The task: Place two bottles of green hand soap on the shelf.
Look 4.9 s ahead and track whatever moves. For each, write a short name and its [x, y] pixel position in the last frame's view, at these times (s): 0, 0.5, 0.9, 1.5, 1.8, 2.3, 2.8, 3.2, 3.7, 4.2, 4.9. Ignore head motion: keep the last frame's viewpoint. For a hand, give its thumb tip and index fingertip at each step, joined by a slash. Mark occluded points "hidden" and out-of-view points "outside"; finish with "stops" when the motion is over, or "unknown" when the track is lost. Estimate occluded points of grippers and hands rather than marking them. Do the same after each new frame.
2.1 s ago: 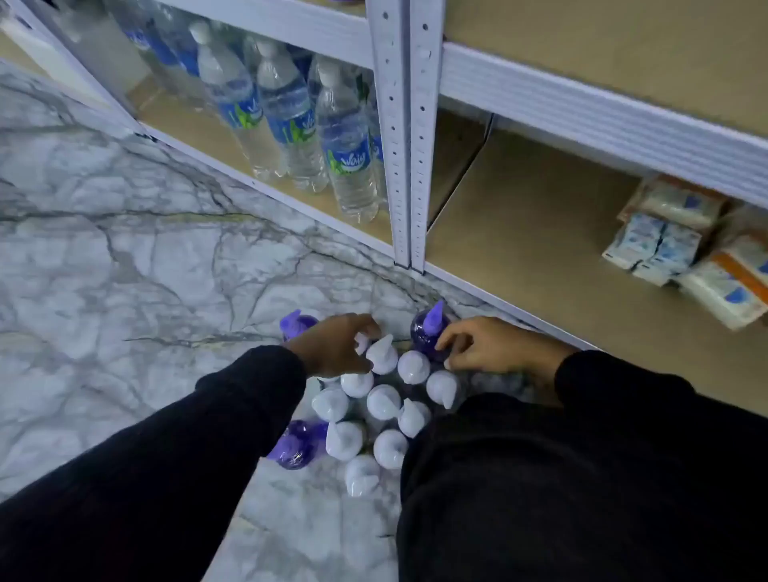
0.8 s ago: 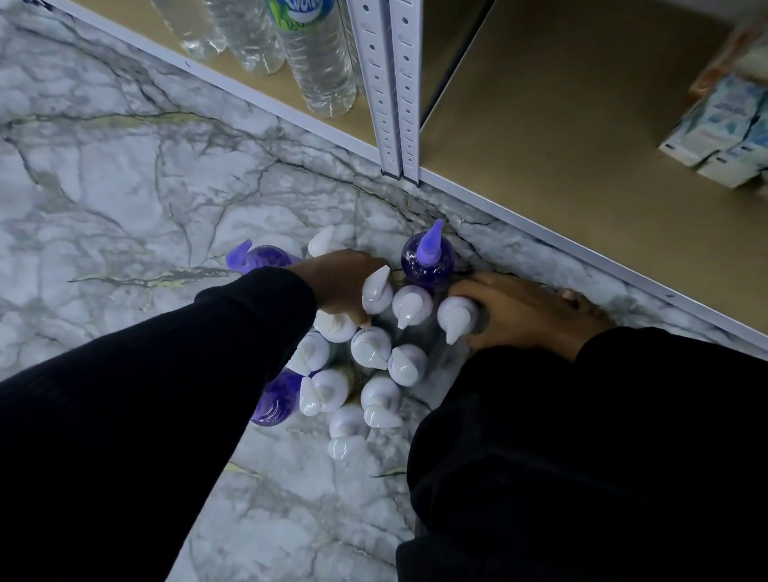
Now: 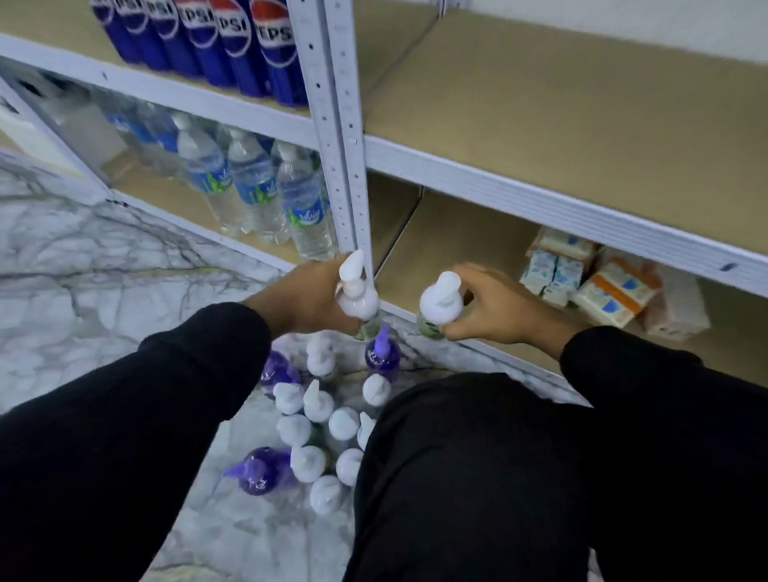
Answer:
green-label hand soap pump bottle: [359, 302] [532, 133] [696, 86] [675, 106] [705, 88] [679, 93] [587, 81] [572, 83] [570, 84] [568, 86] [566, 76]
green-label hand soap pump bottle: [439, 307] [671, 143] outside outside outside outside [657, 83] [642, 87] [634, 57] [630, 39] [620, 48]
left hand: [358, 327]/[358, 288] [570, 93]/[575, 40] outside [745, 65]/[706, 27] outside [743, 60]/[716, 28] [631, 44]/[607, 21] [612, 46]/[590, 26] [610, 45]/[586, 23] [607, 45]/[586, 24] [609, 60]/outside
right hand: [442, 333]/[444, 298] [702, 112]/[731, 57] outside outside outside outside [660, 59]/[715, 6] [625, 89]/[696, 26] [617, 67]/[673, 15] [611, 48]/[664, 4] [609, 110]/[619, 101]

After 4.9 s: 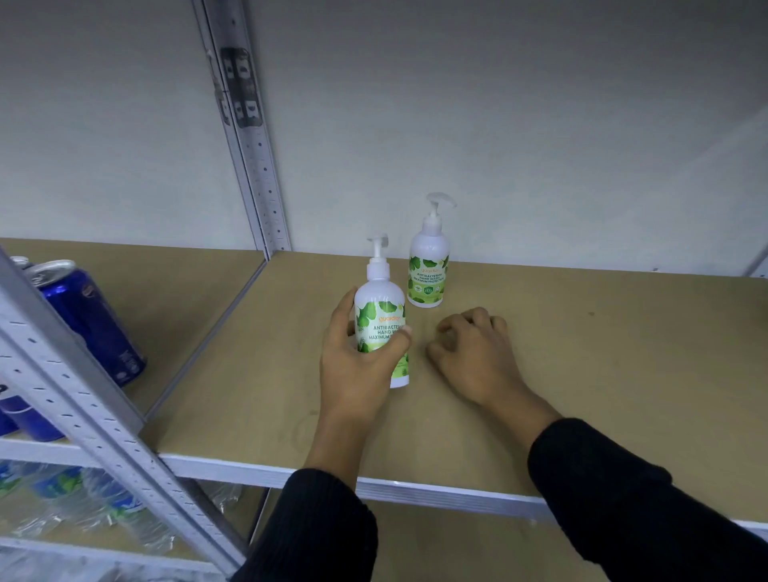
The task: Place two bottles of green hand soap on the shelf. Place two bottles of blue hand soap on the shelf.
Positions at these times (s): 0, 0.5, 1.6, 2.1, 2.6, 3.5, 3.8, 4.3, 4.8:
green-label hand soap pump bottle: [382, 329] [389, 311] [392, 265] stops
left hand: [406, 329]/[375, 287] [409, 325]/[375, 276] [403, 289]/[378, 272] [402, 297]/[361, 276] [385, 423]/[357, 406] outside outside outside outside
right hand: [431, 342]/[439, 326] [435, 338]/[441, 329] [432, 337]/[441, 330] [434, 338]/[443, 329] [438, 455]/[432, 457] outside outside outside outside

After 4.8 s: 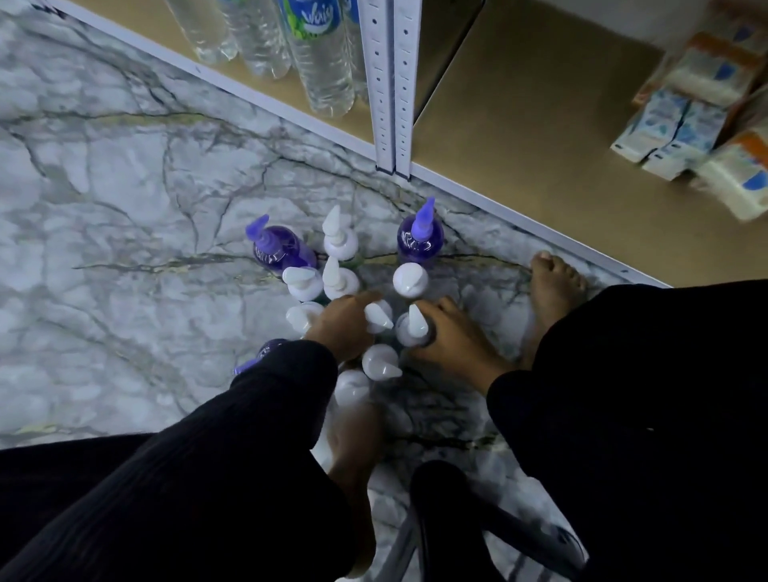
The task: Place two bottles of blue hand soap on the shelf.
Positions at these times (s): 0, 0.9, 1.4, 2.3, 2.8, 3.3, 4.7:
blue-label hand soap pump bottle: [378, 318] [414, 281] hidden hidden hidden outside outside
blue-label hand soap pump bottle: [414, 329] [492, 278] outside hidden hidden outside outside
left hand: [381, 319]/[385, 304] [419, 311]/[419, 253] unknown
right hand: [411, 350]/[409, 312] [488, 313]/[507, 255] unknown

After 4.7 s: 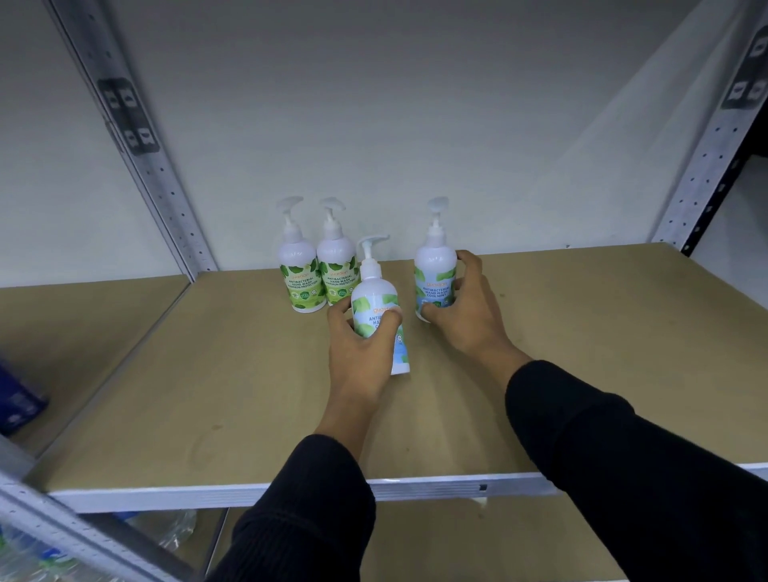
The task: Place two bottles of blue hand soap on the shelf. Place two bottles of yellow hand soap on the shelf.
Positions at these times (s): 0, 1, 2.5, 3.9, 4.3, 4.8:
blue-label hand soap pump bottle: [379, 324] [383, 325] [394, 273] stops
left hand: [396, 311]/[365, 300] [405, 321]/[368, 300] [405, 297]/[381, 278] [231, 573]/[201, 554] outside outside
right hand: [427, 306]/[448, 259] [436, 323]/[453, 293] [442, 337]/[448, 324] [259, 553]/[258, 538] outside outside

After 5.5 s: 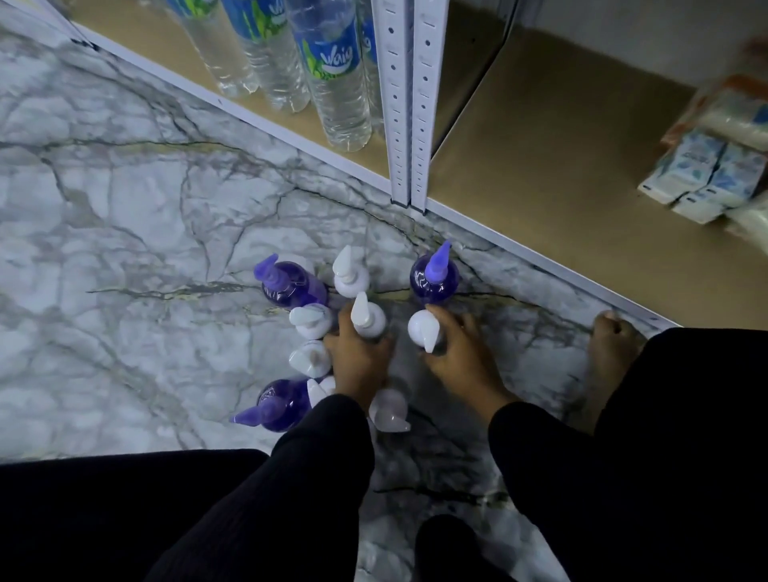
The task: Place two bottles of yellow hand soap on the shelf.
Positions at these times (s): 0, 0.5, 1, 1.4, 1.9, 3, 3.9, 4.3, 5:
green-label hand soap pump bottle: [367, 320] [403, 329] [638, 290] hidden hidden hidden hidden hidden hidden
yellow-label hand soap pump bottle: [425, 329] [459, 335] [732, 309] hidden hidden hidden hidden hidden hidden
left hand: [396, 325]/[358, 301] [422, 335]/[402, 317] [670, 335]/[629, 188] unknown
right hand: [424, 357]/[426, 307] [446, 358]/[460, 321] [651, 334]/[755, 252] unknown

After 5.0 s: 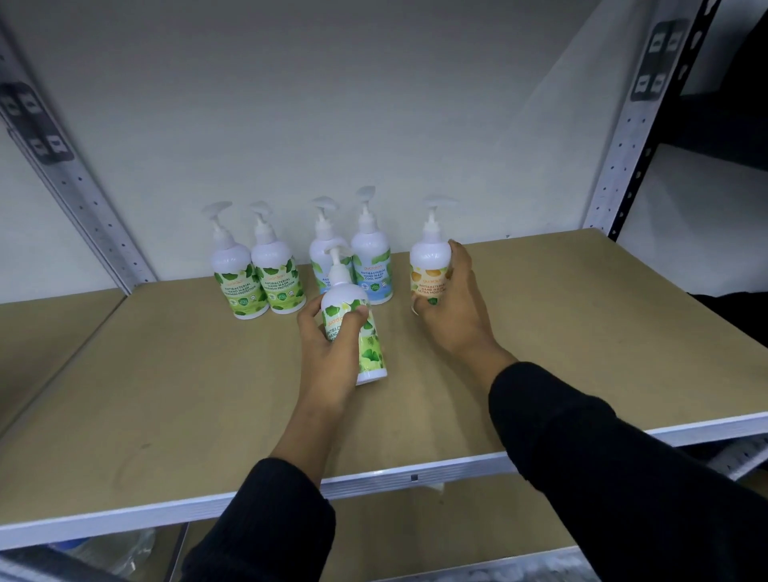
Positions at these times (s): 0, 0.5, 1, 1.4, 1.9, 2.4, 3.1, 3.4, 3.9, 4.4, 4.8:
green-label hand soap pump bottle: [353, 332] [352, 332] [351, 332] [299, 344] [160, 366] [177, 380] [212, 317] [220, 309] [223, 305] [221, 306] [170, 340]
yellow-label hand soap pump bottle: [430, 274] [428, 258] stops
left hand: [367, 307]/[338, 293] [365, 309]/[340, 294] [366, 309]/[337, 293] [323, 333]/[283, 300] [205, 357]/[150, 319] [226, 399]/[168, 375] [247, 343]/[202, 325] [253, 335]/[209, 315] [253, 330]/[212, 308] [253, 335]/[205, 310] [136, 453]/[103, 430]
right hand: [416, 299]/[448, 242] [416, 281]/[446, 229] [413, 284]/[461, 229] [369, 336]/[376, 323] [267, 376]/[279, 360] [268, 376]/[280, 360] [268, 374]/[280, 360] [268, 372]/[279, 359] [267, 372]/[279, 360] [267, 373]/[281, 360] [218, 441]/[214, 442]

